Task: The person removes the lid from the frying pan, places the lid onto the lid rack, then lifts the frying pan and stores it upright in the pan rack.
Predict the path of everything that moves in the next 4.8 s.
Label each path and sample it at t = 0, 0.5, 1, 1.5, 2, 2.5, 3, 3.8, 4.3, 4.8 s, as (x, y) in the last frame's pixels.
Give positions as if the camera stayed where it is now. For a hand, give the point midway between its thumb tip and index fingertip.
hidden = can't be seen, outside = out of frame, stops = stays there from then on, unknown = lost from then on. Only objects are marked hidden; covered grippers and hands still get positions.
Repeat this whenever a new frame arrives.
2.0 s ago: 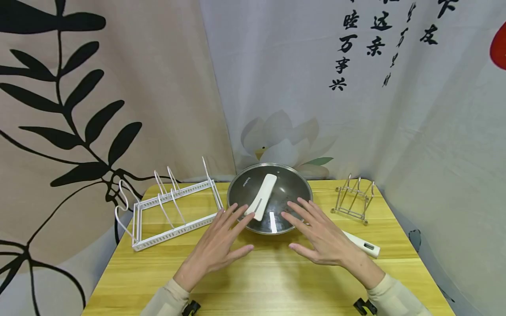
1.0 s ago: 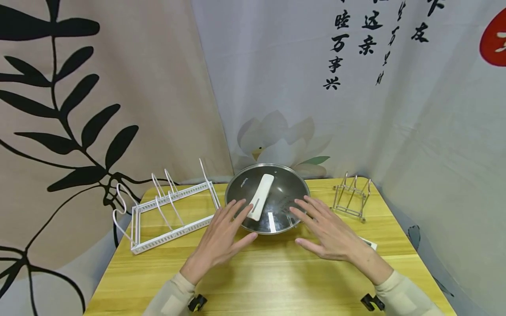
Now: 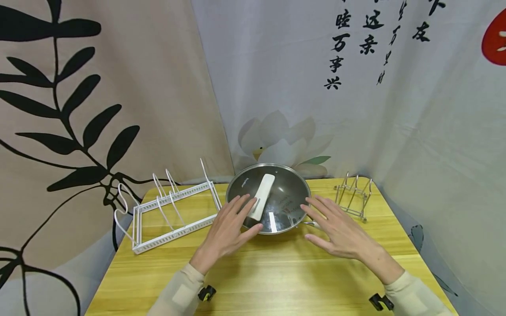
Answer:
left hand: (254, 212) (255, 207) (256, 203) (258, 200) (259, 198) stops
right hand: (299, 220) (303, 220) (308, 219) (314, 219) (319, 219) (321, 216) (323, 216) (324, 221) (324, 226) (322, 229)

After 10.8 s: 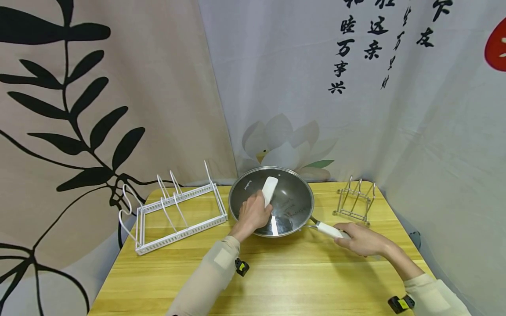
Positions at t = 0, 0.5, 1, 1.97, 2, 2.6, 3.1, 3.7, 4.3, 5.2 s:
glass lid with white handle: (271, 201) (271, 201) (272, 200) (273, 199) (273, 199) (273, 198) (273, 197) (273, 195) (274, 193) (276, 190)

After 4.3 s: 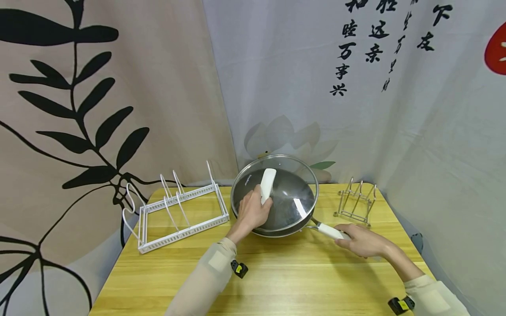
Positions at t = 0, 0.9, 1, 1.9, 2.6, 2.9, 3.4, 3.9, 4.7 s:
glass lid with white handle: (275, 193) (277, 191) (278, 190) (281, 186) (282, 185) (283, 186) (284, 186) (286, 184) (288, 183)
left hand: (262, 197) (264, 195) (264, 195) (266, 190) (266, 189) (266, 188) stops

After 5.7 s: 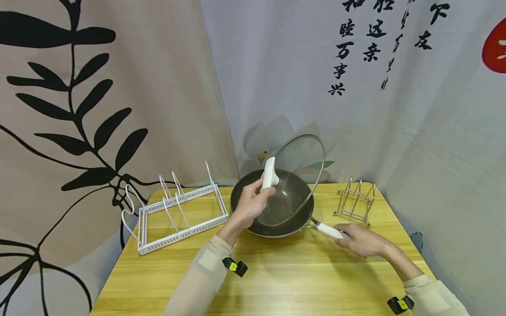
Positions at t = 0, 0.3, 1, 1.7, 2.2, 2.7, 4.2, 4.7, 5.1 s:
glass lid with white handle: (289, 180) (288, 179) (288, 177) (289, 175) (289, 173) (288, 172) stops

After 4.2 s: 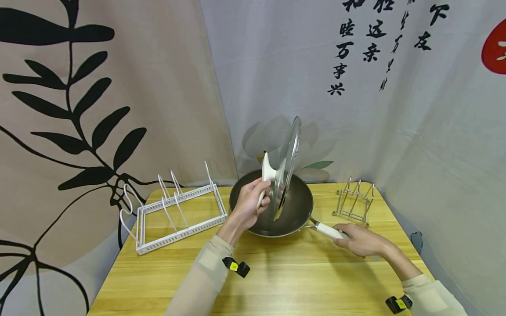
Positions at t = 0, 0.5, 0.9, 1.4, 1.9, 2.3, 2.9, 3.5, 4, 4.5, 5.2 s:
glass lid with white handle: (285, 169) (285, 169) (286, 170) (286, 169) (287, 169) (288, 169) (291, 169) (293, 169) (298, 168) (302, 169) (308, 168)
left hand: (267, 183) (266, 182) (267, 182) (268, 181) (268, 182) (269, 182) (272, 182) (275, 182) (279, 181) (283, 181) (288, 181)
right hand: (325, 237) (324, 235) (324, 232) (323, 226) (323, 221) (325, 218) (330, 211) (343, 202) (355, 196) (364, 191) (374, 190)

